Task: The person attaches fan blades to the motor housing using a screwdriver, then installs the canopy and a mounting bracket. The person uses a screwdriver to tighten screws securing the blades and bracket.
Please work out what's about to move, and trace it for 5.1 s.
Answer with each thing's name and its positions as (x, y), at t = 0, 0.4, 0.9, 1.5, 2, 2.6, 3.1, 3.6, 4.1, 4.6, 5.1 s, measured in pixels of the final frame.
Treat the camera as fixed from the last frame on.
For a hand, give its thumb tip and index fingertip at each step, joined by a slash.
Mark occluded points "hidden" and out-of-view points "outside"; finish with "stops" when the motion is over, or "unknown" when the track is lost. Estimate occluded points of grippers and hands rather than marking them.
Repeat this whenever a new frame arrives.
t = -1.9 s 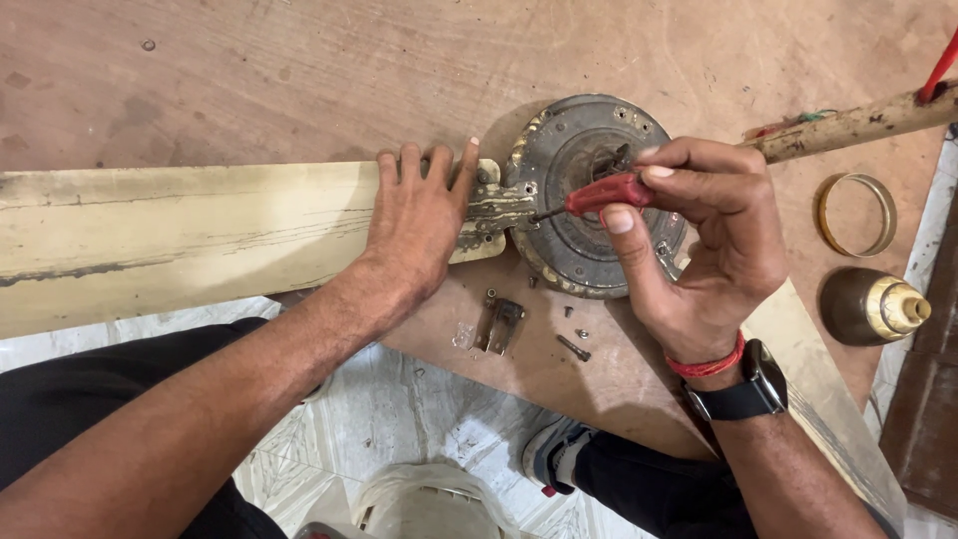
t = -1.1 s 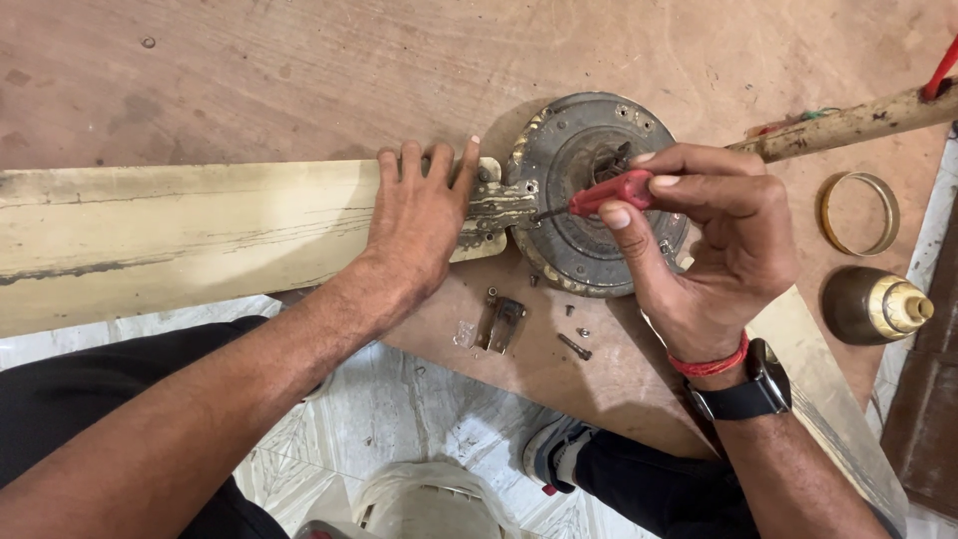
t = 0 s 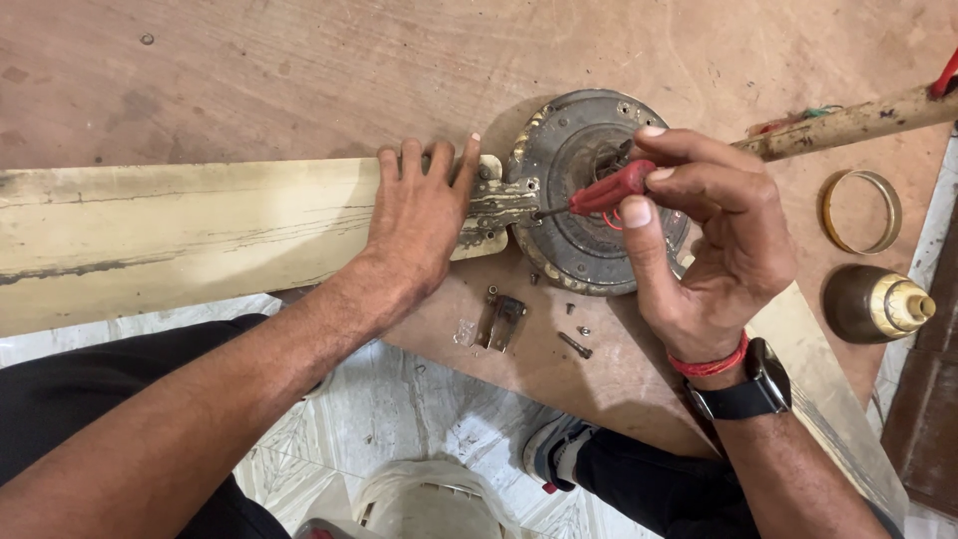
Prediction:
right hand: (633, 197)/(677, 175) (635, 192)/(673, 170) (627, 192)/(667, 166) (627, 195)/(658, 167) (629, 188)/(663, 172) (629, 177)/(670, 167) (625, 182)/(663, 171) (623, 183)/(656, 169) (627, 186)/(664, 170) (633, 185)/(666, 168) (636, 183)/(674, 173)

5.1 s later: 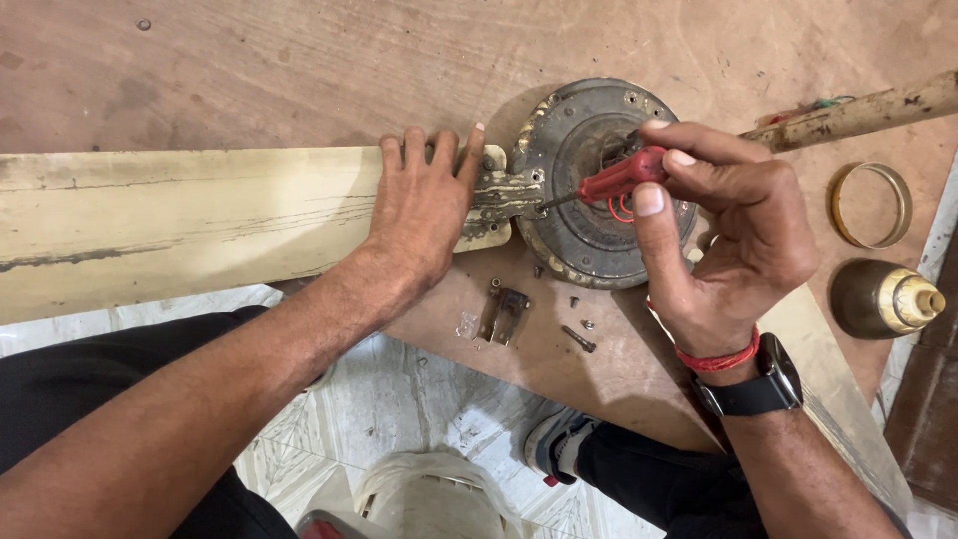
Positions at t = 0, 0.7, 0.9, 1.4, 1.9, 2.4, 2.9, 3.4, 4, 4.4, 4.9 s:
red-handled screwdriver: (608, 181) (609, 191) (602, 204) (612, 265) (619, 279) (611, 267) (610, 259) stops
left hand: (418, 231)/(472, 128) (427, 235)/(475, 127) (431, 236)/(477, 127) (447, 233)/(489, 138) (441, 238)/(488, 136) (444, 238)/(491, 137) stops
right hand: (652, 184)/(693, 175) (639, 194)/(673, 193) (643, 204)/(671, 204) (660, 279)/(685, 257) (661, 294)/(703, 266) (663, 272)/(701, 244) (682, 262)/(711, 234) (674, 261)/(711, 239) (650, 269)/(677, 224) (655, 266)/(685, 225) (642, 260)/(687, 238)

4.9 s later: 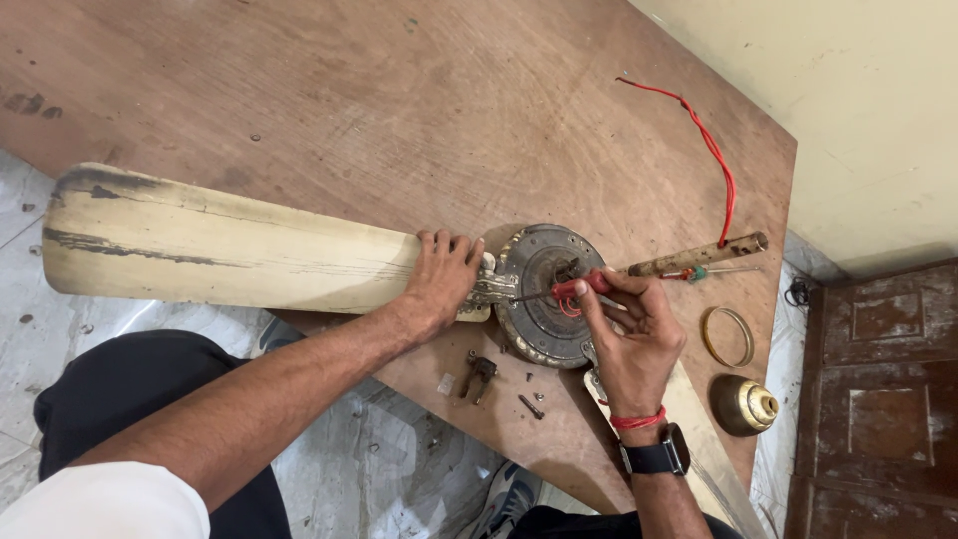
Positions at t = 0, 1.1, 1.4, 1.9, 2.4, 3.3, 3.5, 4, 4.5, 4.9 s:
red-handled screwdriver: (566, 289) (675, 305) (670, 297) (667, 294) (667, 290) (673, 282) (675, 286) (563, 368) (561, 342) (560, 320)
rusty downrod pipe with red wire: (698, 256) (675, 257) (670, 264) (671, 269) (674, 265) (680, 248) (678, 237) (667, 235) stops
small screw: (537, 395) (537, 395) (537, 395) (537, 395) (537, 395) (537, 395) (537, 395) (537, 395) (534, 355) (531, 317)
left hand: (436, 305)/(477, 239) (424, 299)/(476, 238) (427, 337)/(474, 239) (431, 338)/(475, 236) (439, 340)/(473, 233) (447, 344)/(474, 234) (446, 343)/(472, 236) (440, 344)/(470, 236) stops
right hand: (585, 288)/(605, 277) (646, 272)/(654, 254) (644, 263)/(664, 273) (642, 261)/(657, 274) (648, 257)/(656, 276) (646, 245)/(661, 261) (637, 250)/(664, 264) (553, 381)/(553, 377) (544, 392)/(546, 388) (536, 321)/(530, 309)

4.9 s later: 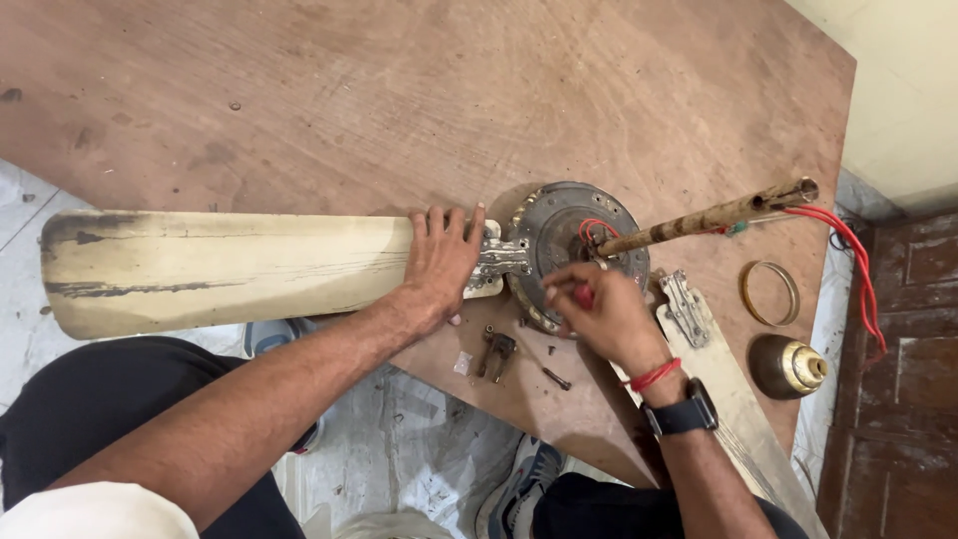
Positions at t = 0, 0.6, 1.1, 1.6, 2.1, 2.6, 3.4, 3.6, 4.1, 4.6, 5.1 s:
red-handled screwdriver: (581, 296) (560, 250) (553, 248) (551, 249) (552, 248) (579, 227) (581, 220) (575, 219) (572, 216) (569, 213) (562, 212)
small screw: (549, 292) (531, 243) (528, 244) (527, 242) (524, 243) (522, 239) stops
left hand: (450, 321)/(477, 205) (448, 314)/(477, 204) (442, 300)/(479, 202) (442, 296)/(479, 203) (443, 300)/(479, 203) (449, 313)/(476, 204) stops
right hand: (554, 299)/(548, 285) (536, 248)/(531, 231) (532, 248)/(529, 232) (535, 251)/(526, 233) (529, 246)/(533, 235) (555, 228)/(557, 206) (590, 212)/(605, 197) (581, 214)/(593, 204) (572, 216)/(585, 199) (580, 211)/(613, 172) (590, 202)/(603, 177)

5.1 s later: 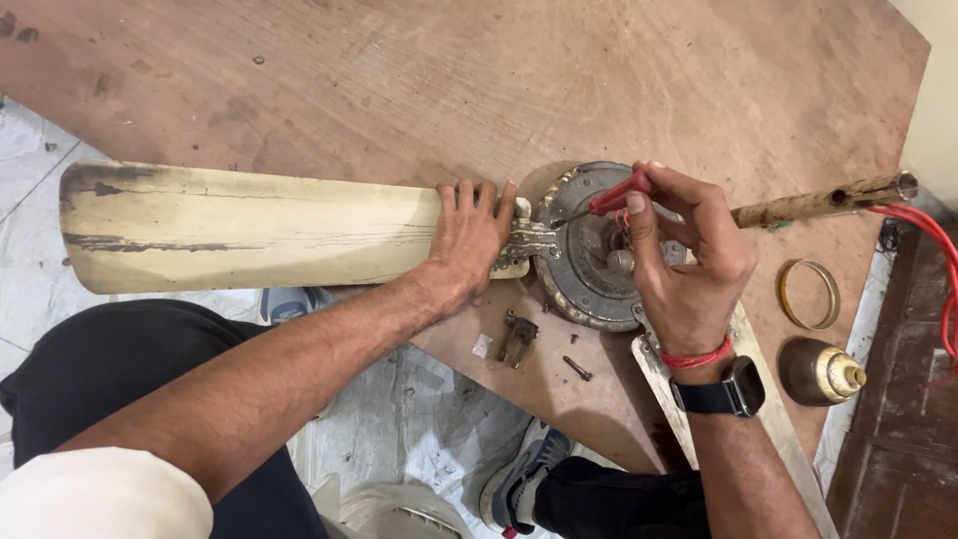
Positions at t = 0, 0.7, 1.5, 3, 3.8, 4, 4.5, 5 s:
right hand: (637, 193)/(655, 166) (642, 192)/(659, 178) (640, 189)/(665, 184) (645, 188)/(671, 197) (641, 197)/(665, 202) (635, 195)/(662, 205) (630, 187)/(658, 197) (632, 191)/(662, 197)

